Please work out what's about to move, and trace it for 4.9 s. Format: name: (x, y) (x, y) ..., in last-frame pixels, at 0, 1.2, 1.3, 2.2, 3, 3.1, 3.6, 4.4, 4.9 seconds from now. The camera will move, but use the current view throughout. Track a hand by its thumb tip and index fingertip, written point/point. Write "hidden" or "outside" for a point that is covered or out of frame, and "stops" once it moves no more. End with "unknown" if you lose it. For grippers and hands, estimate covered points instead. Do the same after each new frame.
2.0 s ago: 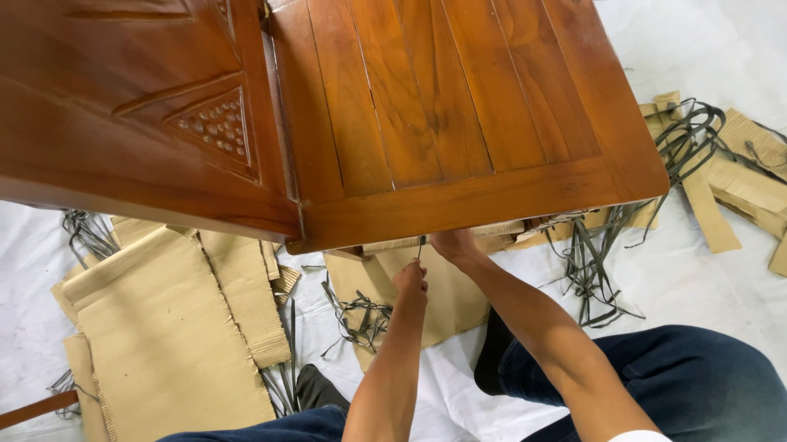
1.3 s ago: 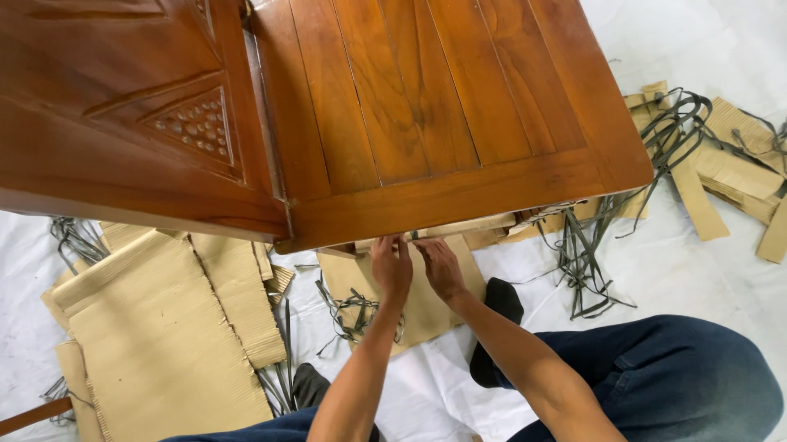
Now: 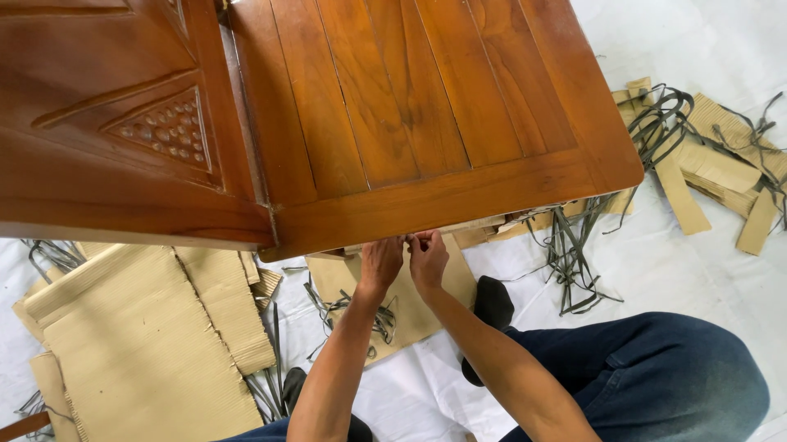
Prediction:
black tie strap: hidden hidden hidden hidden hidden hidden hidden (357, 298) (340, 292)
left hand: (403, 235)/(399, 248) (403, 243)/(403, 239) (402, 243)/(402, 240) (401, 242)/(399, 245) (397, 242)/(396, 254) (394, 242)/(395, 255) (359, 299)/(356, 293) (345, 307)/(347, 299) (331, 304)/(336, 297)
right hand: (411, 236)/(415, 238) (407, 242)/(405, 241) (407, 242)/(405, 241) (409, 241)/(410, 244) (417, 242)/(418, 248) (417, 243)/(418, 249) (427, 273)/(426, 275) (386, 294)/(384, 291) (359, 283)/(355, 290)

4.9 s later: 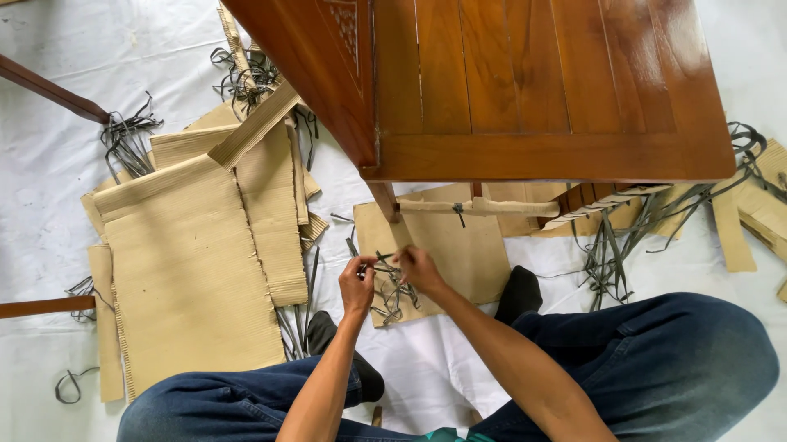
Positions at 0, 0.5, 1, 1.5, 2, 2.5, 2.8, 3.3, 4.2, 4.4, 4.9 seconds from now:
black tie strap: (382, 258) (464, 224) (415, 226) (429, 226) (436, 226) (438, 246) (435, 246) (430, 246) (428, 232) stops
left hand: (372, 267)/(378, 262) (390, 261)/(390, 253) (427, 232)/(407, 217) (428, 232)/(434, 241) (426, 231)/(422, 237) (433, 211)/(428, 214) (431, 209)/(425, 210) (435, 214)/(428, 211) (428, 245)/(429, 248) (440, 248)/(444, 249) (431, 250)/(437, 250)
right hand: (402, 254)/(397, 260) (464, 184)/(464, 198) (457, 188)/(461, 201) (442, 212)/(448, 224) (439, 243)/(431, 246) (441, 235)/(435, 238) (442, 229)/(436, 236) (434, 242)/(429, 254) (439, 215)/(439, 212) stops

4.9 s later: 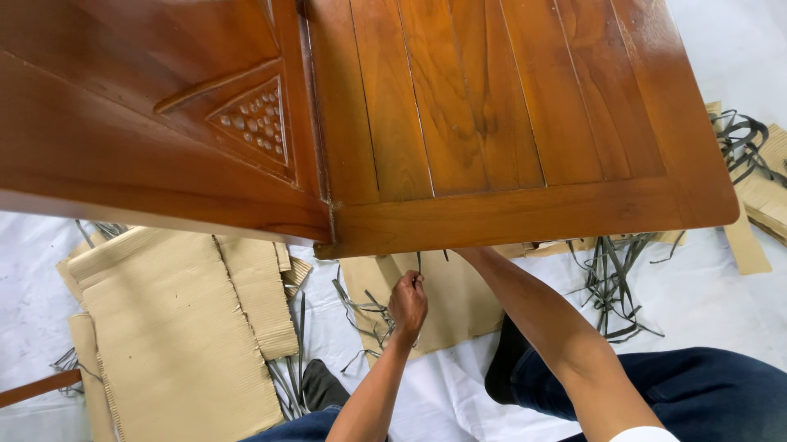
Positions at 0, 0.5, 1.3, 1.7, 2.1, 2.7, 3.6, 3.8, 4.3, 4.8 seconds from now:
black tie strap: (418, 262) (411, 253) (403, 248) (407, 250) (417, 250) stops
left hand: (418, 281)/(424, 280) (408, 262)/(407, 268) (406, 247)/(408, 244) (414, 252)/(413, 249) (413, 245)/(412, 251) (410, 260)/(416, 267) (405, 260)/(411, 268) (405, 260)/(405, 265) (413, 248)/(408, 253) (409, 258)/(413, 257)

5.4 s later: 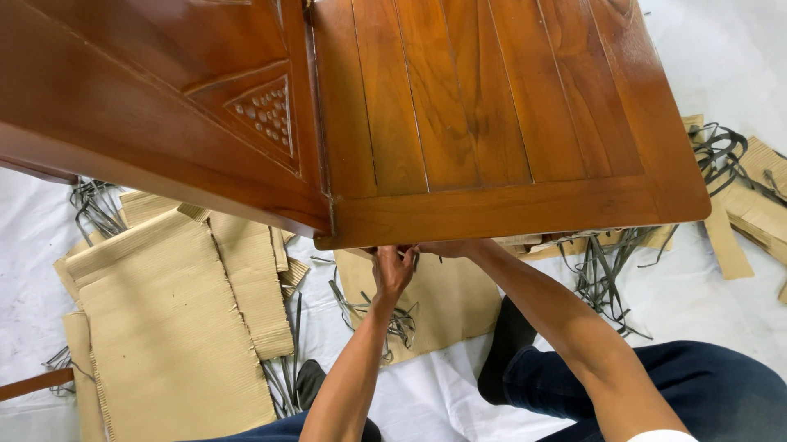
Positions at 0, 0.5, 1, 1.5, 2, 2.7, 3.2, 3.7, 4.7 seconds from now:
black tie strap: hidden hidden hidden hidden hidden hidden hidden (371, 321) (415, 280)
left hand: (411, 250)/(410, 247) (408, 246)/(405, 245) (403, 238)/(401, 237) (401, 238)/(400, 237) (398, 239)/(398, 238) (403, 245)/(404, 244) (404, 328)/(397, 328) (370, 332)/(374, 315) (407, 293)/(401, 287)
right hand: (411, 243)/(414, 237) (413, 240)/(415, 241) (426, 245)/(425, 244) (426, 245)/(427, 244) (425, 246)/(428, 246) (431, 253)/(424, 252) (431, 304)/(433, 298) (423, 310)/(423, 311) (432, 254)/(426, 253)

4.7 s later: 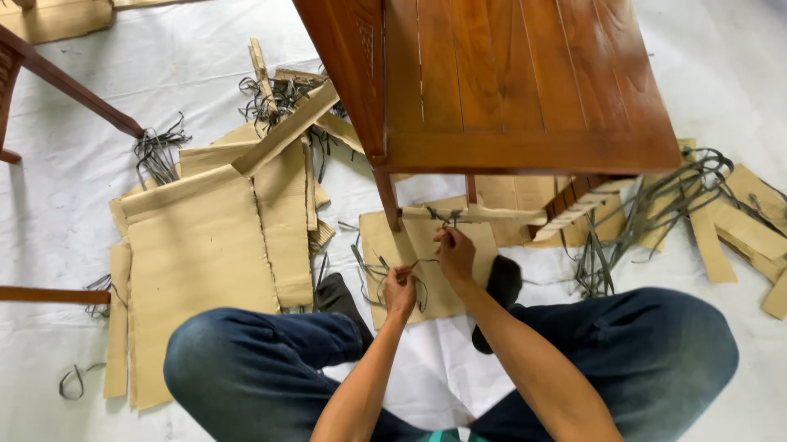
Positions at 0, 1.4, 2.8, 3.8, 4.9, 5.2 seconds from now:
black tie strap: (422, 260) (400, 232) (409, 231) stops
left hand: (412, 275)/(407, 269) (403, 242)/(407, 240) (406, 255)/(401, 259) (402, 234)/(408, 235) (399, 252)/(402, 248) (401, 252)/(399, 255)
right hand: (440, 234)/(435, 234) (416, 209)/(418, 215) (416, 214)/(408, 212) (412, 236)/(412, 236) (419, 211)/(423, 211) (421, 215)/(424, 211)

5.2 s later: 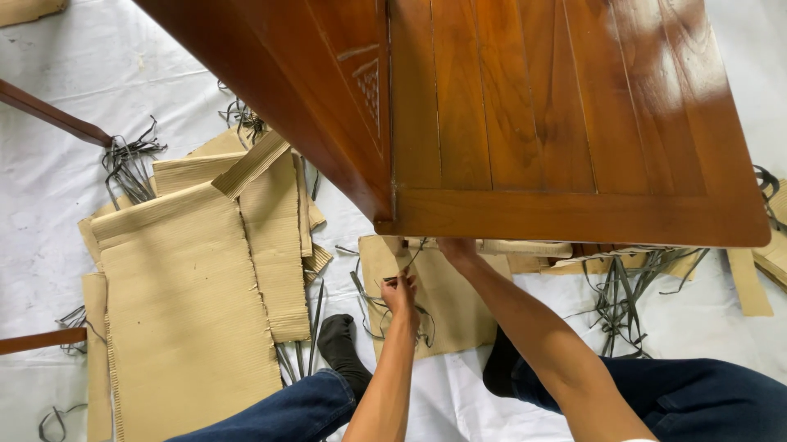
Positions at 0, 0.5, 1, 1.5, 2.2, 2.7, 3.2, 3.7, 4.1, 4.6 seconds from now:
left hand: (403, 272)/(401, 273) (420, 269)/(417, 270) (418, 249)/(419, 237) (418, 249)/(417, 237) (418, 245)/(416, 241) (418, 245)/(415, 241) (412, 250)/(414, 246) (412, 246)/(409, 247) (411, 240)/(410, 249) (403, 241)/(408, 254)
right hand: (428, 240)/(432, 235) (420, 267)/(418, 258) (426, 254)/(426, 255) (423, 245)/(428, 244) (428, 239)/(433, 243) (423, 245)/(424, 242) (419, 247)/(418, 245) (416, 245)/(416, 247) (422, 248)/(422, 243) (435, 248)/(436, 249)

